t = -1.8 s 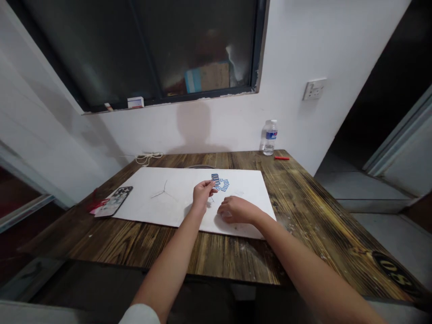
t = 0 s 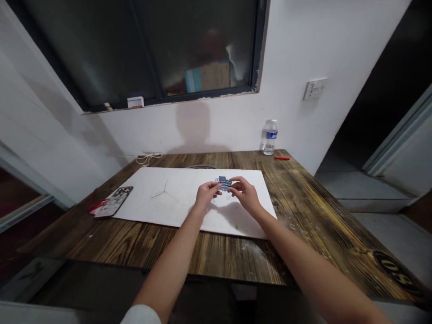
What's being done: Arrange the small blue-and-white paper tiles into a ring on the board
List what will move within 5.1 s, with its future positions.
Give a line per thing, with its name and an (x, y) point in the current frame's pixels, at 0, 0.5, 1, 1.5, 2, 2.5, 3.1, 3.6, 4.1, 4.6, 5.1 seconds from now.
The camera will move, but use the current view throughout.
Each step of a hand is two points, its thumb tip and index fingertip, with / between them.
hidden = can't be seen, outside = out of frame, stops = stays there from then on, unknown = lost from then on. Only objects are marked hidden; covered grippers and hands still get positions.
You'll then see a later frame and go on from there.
left hand: (223, 184)/(221, 185) (229, 188)/(226, 190) (230, 188)/(226, 188) (221, 182)/(217, 183) (221, 182)/(217, 183) (219, 181)/(215, 183) (219, 181)/(216, 183) (221, 183)/(218, 184) (228, 188)/(224, 188) (231, 190)/(228, 191) (224, 184)/(221, 185)
right hand: (228, 188)/(230, 181) (229, 187)/(230, 180) (229, 186)/(229, 185) (234, 198)/(229, 196) (234, 199)/(230, 198) (234, 197)/(228, 196) (236, 197)/(229, 195) (230, 190)/(228, 188) (231, 185)/(234, 185) (229, 187)/(230, 186) (237, 207)/(233, 207)

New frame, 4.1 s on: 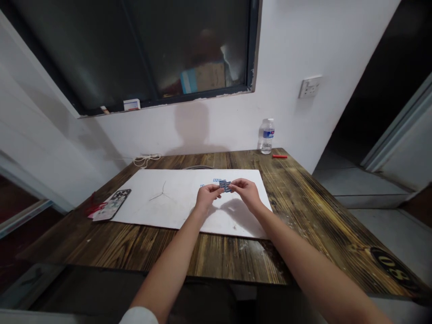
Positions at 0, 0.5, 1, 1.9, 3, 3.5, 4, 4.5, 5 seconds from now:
right hand: (228, 186)/(231, 185) (226, 188)/(228, 186) (235, 207)/(231, 207) (236, 210)/(232, 206) (237, 209)/(233, 208) (233, 203)/(230, 203) (228, 189)/(226, 192) (231, 187)/(227, 186) (229, 188)/(231, 188)

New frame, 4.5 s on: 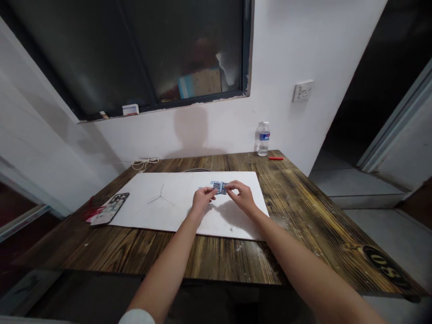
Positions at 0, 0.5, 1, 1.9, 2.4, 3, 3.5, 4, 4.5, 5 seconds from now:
right hand: (228, 189)/(224, 188) (226, 191)/(228, 191) (231, 183)/(231, 186) (236, 196)/(233, 193) (235, 196)/(232, 193) (237, 197)/(232, 194) (234, 197)/(233, 199) (231, 193)/(226, 188) (225, 190)/(226, 190) (223, 190)/(225, 186)

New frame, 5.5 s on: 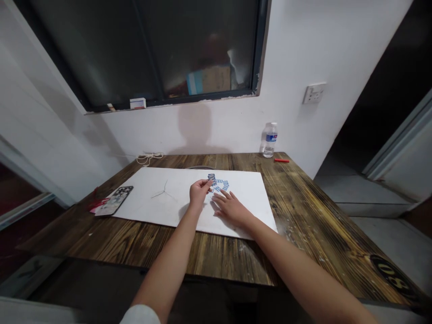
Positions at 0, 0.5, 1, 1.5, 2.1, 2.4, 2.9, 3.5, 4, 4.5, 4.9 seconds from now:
stack of blue-and-white paper tiles: (212, 179) (213, 180) (213, 181) (214, 181) (215, 181) (215, 182) (215, 182) (215, 181) (219, 184) (226, 188) (218, 183)
left hand: (214, 180)/(212, 182) (214, 181)/(212, 184) (215, 181)/(213, 184) (216, 181)/(213, 185) (217, 182)/(214, 185) (217, 183)/(214, 185) (216, 183)/(214, 185) (217, 182)/(214, 185) (221, 186)/(218, 189) (228, 192)/(224, 193) (219, 184)/(217, 186)
right hand: (216, 214)/(212, 199) (221, 209)/(218, 207) (220, 210)/(216, 208) (221, 210)/(218, 210) (220, 210)/(218, 212) (219, 210)/(219, 212) (218, 210)/(219, 211) (226, 195)/(224, 190) (229, 188)/(230, 188) (227, 189)/(233, 186) (224, 194)/(221, 194)

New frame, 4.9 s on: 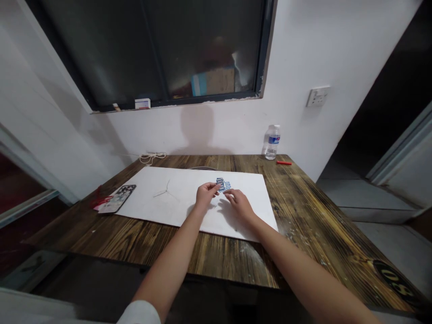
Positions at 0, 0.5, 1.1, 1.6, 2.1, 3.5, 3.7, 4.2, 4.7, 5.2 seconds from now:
stack of blue-and-white paper tiles: (220, 184) (218, 182) (217, 182) (218, 183) (219, 183) (218, 182) (218, 182) (223, 185) (227, 186) (211, 178)
blue-and-white paper tile: hidden hidden hidden hidden hidden (221, 197) (227, 191) (229, 188) hidden hidden
left hand: (222, 184)/(219, 187) (220, 184)/(217, 186) (220, 184)/(217, 186) (220, 184)/(218, 186) (221, 184)/(219, 186) (219, 183)/(217, 185) (219, 183)/(217, 185) (226, 187)/(222, 190) (228, 188)/(225, 191) (212, 179)/(210, 182)
right hand: (226, 195)/(223, 194) (222, 209)/(222, 210) (219, 209)/(213, 203) (221, 210)/(215, 209) (222, 210)/(216, 206) (224, 200)/(219, 197) (228, 193)/(225, 189) (231, 188)/(232, 186) (231, 186)/(233, 192) (210, 211)/(210, 198)

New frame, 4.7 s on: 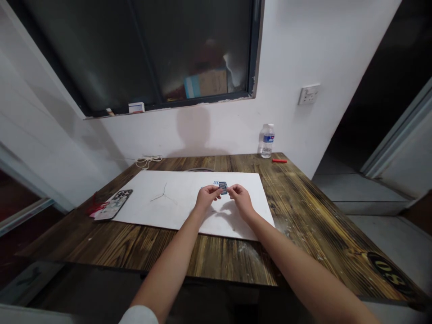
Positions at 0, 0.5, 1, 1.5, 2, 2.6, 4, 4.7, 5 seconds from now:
stack of blue-and-white paper tiles: (223, 187) (207, 179) (205, 179) (204, 180) (204, 180) (210, 182) (206, 180) (206, 180) (209, 184)
left hand: (224, 189)/(221, 192) (208, 180)/(206, 183) (206, 180)/(204, 182) (206, 180)/(204, 183) (206, 180)/(204, 183) (211, 184)/(209, 186) (207, 181)/(206, 183) (208, 181)/(207, 184) (211, 184)/(209, 186)
right hand: (227, 187)/(230, 192) (207, 213)/(207, 200) (214, 211)/(216, 212) (215, 210)/(214, 210) (217, 207)/(216, 208) (223, 191)/(222, 190) (228, 183)/(229, 185) (221, 192)/(223, 191) (219, 185)/(220, 184)

